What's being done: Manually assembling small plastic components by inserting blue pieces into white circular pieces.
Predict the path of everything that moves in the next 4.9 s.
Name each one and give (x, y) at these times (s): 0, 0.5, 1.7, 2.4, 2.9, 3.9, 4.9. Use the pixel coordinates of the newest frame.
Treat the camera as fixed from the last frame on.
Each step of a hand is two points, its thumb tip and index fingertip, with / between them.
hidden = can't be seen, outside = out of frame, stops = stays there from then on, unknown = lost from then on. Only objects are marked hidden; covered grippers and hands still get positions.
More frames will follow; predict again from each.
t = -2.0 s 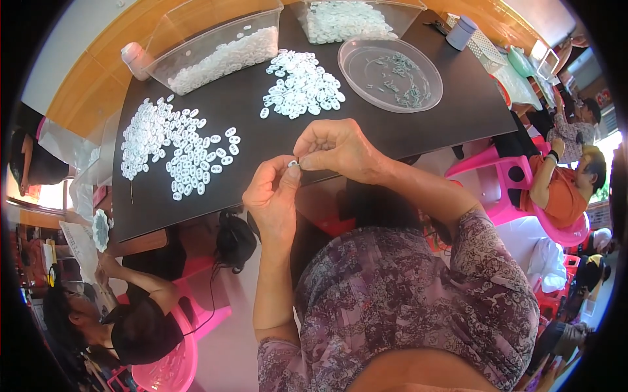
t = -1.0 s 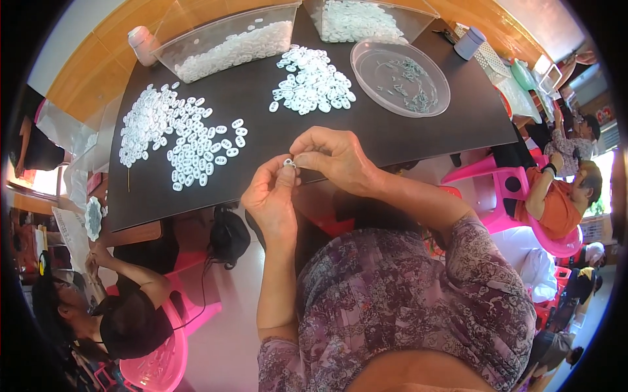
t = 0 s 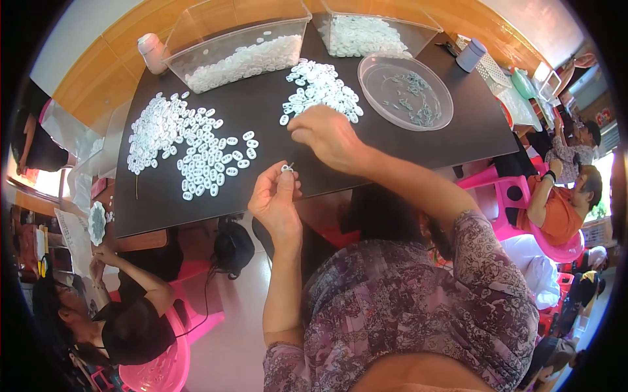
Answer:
white oval plastic base piece: (286, 169) (290, 167) (296, 166) (299, 174) stops
small blue pin: (291, 166) (294, 165) hidden (303, 171) (302, 173) hidden hidden
white two-hole plastic cap piece: (284, 120) hidden (311, 146) (306, 162) (303, 165) (302, 169) (302, 171)
left hand: (288, 171)/(286, 163) (290, 169)/(287, 163) (294, 170)/(293, 163) (301, 174)/(298, 169) (302, 175)/(298, 170) (301, 171)/(296, 160) (300, 176)/(294, 163)
right hand: (298, 136)/(295, 130) (290, 128)/(290, 127) (319, 149)/(315, 143) (312, 160)/(306, 155) (310, 163)/(305, 160) (311, 166)/(305, 164) (313, 180)/(303, 167)

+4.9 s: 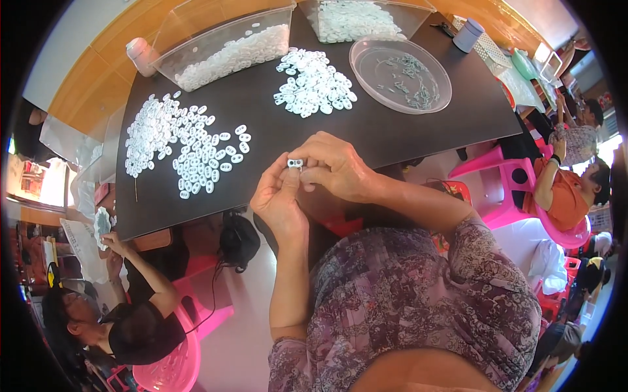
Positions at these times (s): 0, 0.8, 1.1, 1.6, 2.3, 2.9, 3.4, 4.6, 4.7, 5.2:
white oval plastic base piece: (295, 166) (301, 168) (302, 168) (302, 172) (303, 175) (301, 173) (304, 181) (328, 107) (336, 55) hidden
white two-hole plastic cap piece: (295, 163) (301, 165) (302, 166) (302, 170) (304, 172) (300, 171) (304, 179) (328, 107) (336, 55) hidden
left hand: (294, 168)/(287, 155) (296, 170)/(294, 160) (299, 171)/(294, 157) (296, 174)/(291, 164) (293, 178)/(296, 168) (287, 179)/(292, 170) (298, 192)/(295, 177) (278, 128)/(274, 115) (269, 110)/(271, 97) (268, 122)/(275, 108)
right hand: (308, 171)/(296, 159) (311, 172)/(305, 156) (311, 174)/(304, 158) (310, 179)/(306, 162) (306, 182)/(306, 162) (306, 180)/(304, 164) (305, 180)/(311, 169) (334, 111)/(332, 104) (340, 60)/(337, 50) outside

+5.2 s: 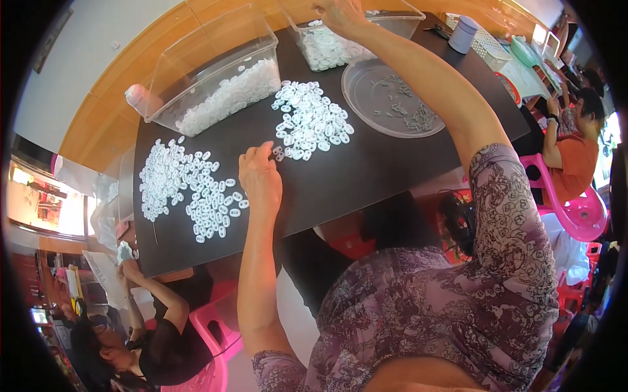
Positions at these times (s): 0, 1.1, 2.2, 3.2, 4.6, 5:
white oval plastic base piece: (279, 153) (284, 164) (288, 182) (297, 199) (306, 208) (303, 209)
small blue pin: hidden hidden hidden (322, 175) (308, 205) (307, 207)
left hand: (270, 162)/(274, 148) (283, 167)/(278, 167) (287, 185)/(285, 177) (300, 198)/(299, 196) (307, 210)/(306, 206) (304, 208)/(304, 202)
right hand: (317, 13)/(317, 8) (379, 113)/(375, 110) (376, 106)/(376, 105) (334, 172)/(329, 169) (314, 206)/(311, 200) (313, 205)/(310, 201)

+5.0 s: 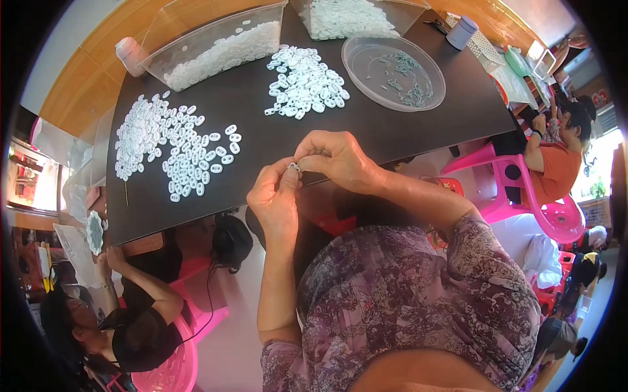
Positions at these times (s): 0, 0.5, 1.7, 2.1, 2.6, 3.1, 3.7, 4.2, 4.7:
white oval plastic base piece: (293, 167) (289, 163) hidden (282, 157) (282, 157) (281, 155) (278, 151) (280, 138) (276, 133)
small blue pin: (297, 166) (292, 163) hidden (287, 153) (286, 152) (285, 151) (282, 148) (282, 135) (279, 129)
right hand: (304, 164)/(301, 160) (300, 155)/(300, 156) (294, 122)/(289, 118) (291, 129)/(290, 122) (289, 126)/(292, 120) (292, 126)/(288, 119) (293, 125)/(287, 122) (292, 126)/(283, 124) (298, 117)/(291, 115)

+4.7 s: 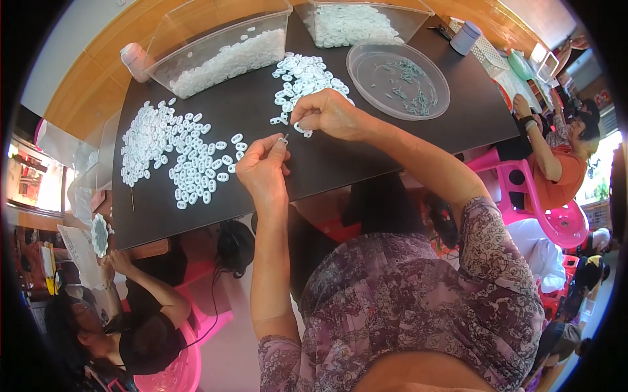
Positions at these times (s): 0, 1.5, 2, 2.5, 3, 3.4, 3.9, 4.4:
white oval plastic base piece: (283, 141) (289, 159) (288, 160) (291, 159) (299, 160) (309, 169) (321, 179) (323, 180)
small blue pin: (286, 137) (292, 158) hidden hidden hidden hidden hidden hidden
white two-hole plastic cap piece: (299, 127) (292, 151) (290, 156) (290, 156) (299, 155) (308, 163) (319, 174) (321, 176)
left hand: (281, 141)/(280, 136) (286, 158)/(289, 155) (285, 157)/(281, 149) (289, 157)/(286, 148) (291, 158)/(289, 148) (301, 168)/(298, 154) (311, 180)/(307, 166) (310, 184)/(310, 172)
right hand: (305, 125)/(298, 124) (294, 147)/(287, 146) (294, 152)/(288, 150) (297, 152)/(291, 150) (310, 165)/(299, 149) (318, 175)/(311, 154) (328, 185)/(328, 163) (327, 188)/(329, 165)

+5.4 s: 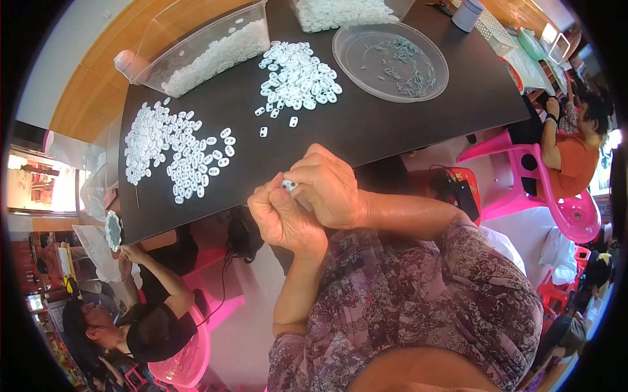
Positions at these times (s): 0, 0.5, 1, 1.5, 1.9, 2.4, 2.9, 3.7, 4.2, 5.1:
white oval plastic base piece: (289, 186) (308, 137) outside hidden hidden hidden hidden hidden hidden hidden
white two-hole plastic cap piece: (289, 184) (308, 136) outside hidden hidden hidden hidden hidden hidden hidden
white oval plastic base piece: (263, 131) (263, 131) (268, 130) (292, 126) (315, 135) (309, 147) (317, 153) (306, 147) (309, 158) (309, 169)
small blue pin: hidden hidden hidden hidden hidden hidden hidden (332, 105) (314, 154) (310, 166)
left hand: (277, 195)/(281, 180) (276, 155)/(271, 142) (263, 135)/(263, 133) (284, 125)/(288, 125) (308, 135)/(311, 131) (307, 146)/(306, 140) (311, 145)/(313, 145) (306, 145)/(305, 139) (311, 157)/(311, 152) (312, 167)/(309, 164)
right hand: (289, 189)/(294, 176) (314, 138)/(310, 124) outside (350, 73)/(344, 69) (326, 142)/(323, 132) (374, 70)/(368, 67) (367, 47)/(368, 45) (341, 107)/(341, 102) (322, 157)/(317, 148) (318, 165)/(316, 158)

